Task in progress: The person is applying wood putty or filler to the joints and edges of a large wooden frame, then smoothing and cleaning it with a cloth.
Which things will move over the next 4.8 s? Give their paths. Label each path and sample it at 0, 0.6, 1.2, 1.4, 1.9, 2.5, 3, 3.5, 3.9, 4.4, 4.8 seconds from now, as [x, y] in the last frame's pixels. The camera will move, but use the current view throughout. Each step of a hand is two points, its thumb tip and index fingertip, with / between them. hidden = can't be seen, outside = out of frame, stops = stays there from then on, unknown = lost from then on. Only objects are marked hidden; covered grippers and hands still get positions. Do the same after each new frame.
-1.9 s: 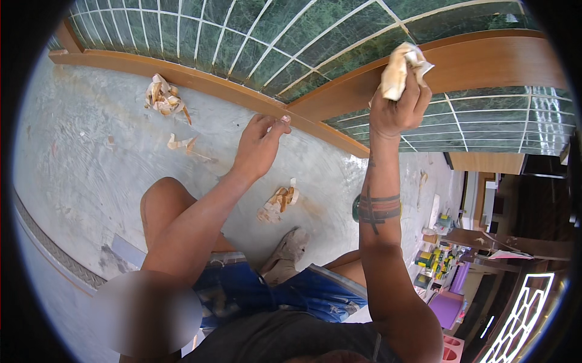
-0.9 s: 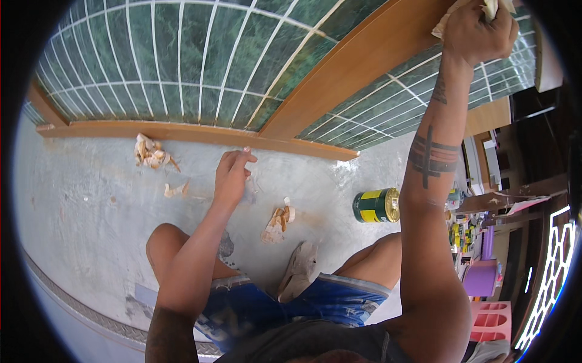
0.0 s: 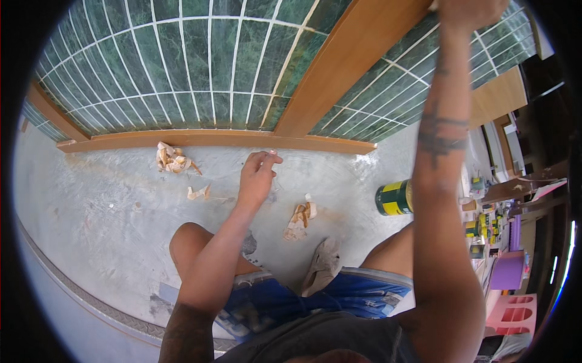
stained white cloth: [302, 105] [259, 156] [318, 187] [300, 162] [356, 149] [329, 151] [355, 150] [349, 150] [341, 151] [363, 178] [317, 193]
left hand: [273, 152]/[278, 158] [265, 168]/[280, 177] [254, 241]/[273, 239] [257, 247]/[263, 242] [202, 268]/[205, 256] [227, 205]/[229, 215] [202, 189]/[207, 205] [212, 215]/[221, 232] [230, 215]/[230, 235] [232, 219]/[235, 236] [221, 223]/[224, 239]
right hand: outside [268, 165]/[267, 151] [318, 180]/[312, 179] [306, 158]/[301, 155] [353, 145]/[362, 146] [335, 150]/[349, 147] [351, 148]/[362, 148] [339, 149]/[353, 146] [340, 151]/[350, 147] [368, 172]/[365, 170] [320, 194]/[317, 187]

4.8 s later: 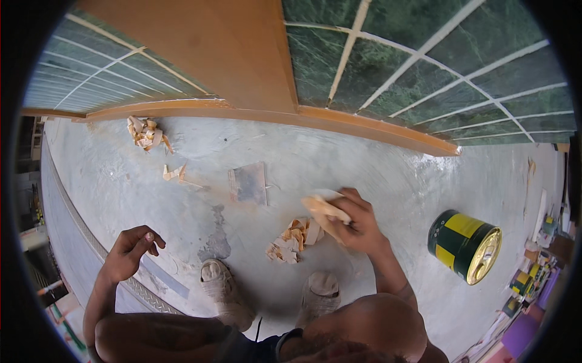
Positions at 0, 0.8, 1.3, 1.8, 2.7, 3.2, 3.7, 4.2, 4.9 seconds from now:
stained white cloth: [326, 210] [443, 172] [415, 146] [432, 149] [446, 155] [449, 159] [304, 223] [296, 219] [346, 238]
left hand: [154, 234]/[163, 249] [144, 239]/[153, 252] [140, 252]/[150, 263] [142, 251]/[152, 261] [134, 267]/[145, 276] [146, 264]/[154, 273] [278, 206]/[311, 207] [252, 209]/[286, 198] [311, 210]/[352, 208]
right hand: [333, 213]/[327, 200] [449, 168]/[453, 168] [418, 145]/[427, 145] [431, 146]/[446, 149] [453, 152]/[457, 150] [461, 162]/[462, 160] [309, 224]/[305, 208] [467, 235]/[482, 217] [460, 265]/[486, 246]

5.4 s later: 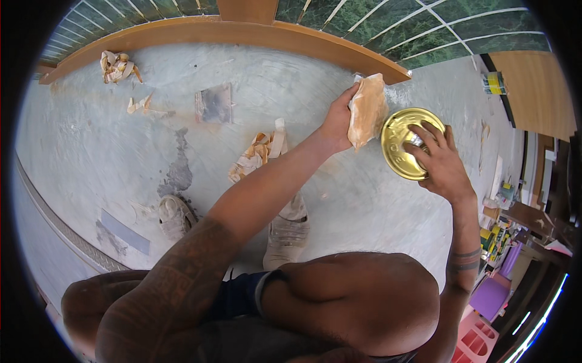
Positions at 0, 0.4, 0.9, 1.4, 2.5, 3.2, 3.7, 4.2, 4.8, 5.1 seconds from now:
stained white cloth: [366, 111] [343, 126] [359, 134] [300, 90] [228, 30] [244, 37] [298, 77] [278, 21] [251, 12] [265, 0]
green and yellow can with gold lid: [413, 143] [391, 135] [412, 132] [425, 150] [431, 155] [422, 147] [431, 154] [431, 159] [425, 149] [431, 153]
left hand: [353, 83]/[379, 88] [336, 105]/[358, 102] [354, 105]/[377, 108] [279, 72]/[302, 64] [259, 24]/[267, 25] [272, 24]/[252, 34] [294, 71]/[311, 72] outside outside outside
right hand: [425, 177]/[410, 147] [400, 161]/[372, 151] [427, 169]/[408, 142] [436, 182]/[448, 151] [438, 189]/[454, 160] [437, 185]/[454, 154] [438, 185]/[455, 156] [427, 180]/[445, 149] [431, 177]/[446, 148] [433, 180]/[449, 150]

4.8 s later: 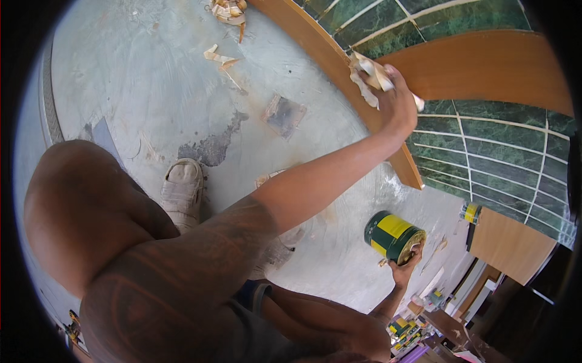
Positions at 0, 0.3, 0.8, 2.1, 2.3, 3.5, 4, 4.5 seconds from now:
stained white cloth: [373, 78] [397, 89] [357, 81] [484, 64] [463, 74] hidden [420, 73] [564, 117]
left hand: [410, 69]/[394, 71] [422, 94]/[395, 79] [399, 89]/[367, 70] [492, 119]/[500, 65] [483, 121]/[487, 75] unknown

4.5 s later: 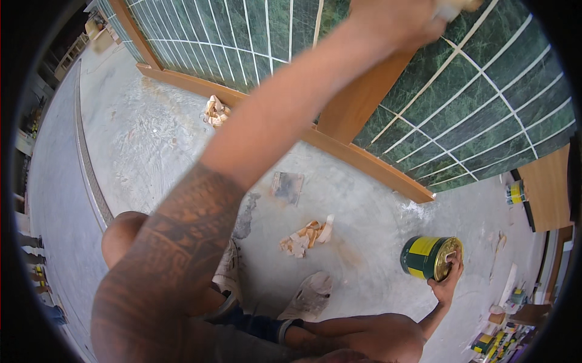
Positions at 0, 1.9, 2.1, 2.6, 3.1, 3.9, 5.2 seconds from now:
stained white cloth: [455, 8] [250, 111] [287, 116] [245, 93] [240, 95] [230, 100] [312, 134]
green and yellow can with gold lid: [431, 258] [418, 239] [447, 263] [452, 268] [449, 261] [442, 257] [440, 263]
right hand: [433, 282]/[449, 262] [427, 274]/[441, 249] [438, 287]/[457, 262] [441, 290]/[464, 267] [441, 284]/[460, 261] [436, 280]/[454, 257] [429, 279]/[450, 252]

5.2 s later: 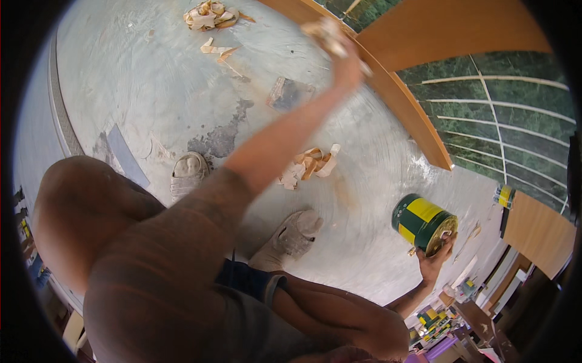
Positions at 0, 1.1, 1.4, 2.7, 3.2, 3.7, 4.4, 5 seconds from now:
stained white cloth: [332, 41] [232, 87] [229, 79] [242, 93] [245, 93] [246, 96] [248, 95] [268, 90]
grey square of sandpaper: [290, 94] [290, 94] [279, 95] [357, 89] [354, 84] [355, 85] [351, 69] [363, 97]
left hand: [329, 30]/[325, 32] [191, 77]/[226, 65] [187, 68]/[219, 58] [201, 78]/[234, 69] [205, 78]/[240, 69] [206, 79]/[240, 69] [206, 79]/[242, 71] [238, 73]/[276, 69]
right hand: [417, 244]/[444, 225] [285, 119]/[277, 80] [280, 111]/[277, 83] [371, 105]/[365, 84] [371, 103]/[365, 80] [370, 103]/[366, 80] [363, 89]/[363, 63] [375, 120]/[372, 95]

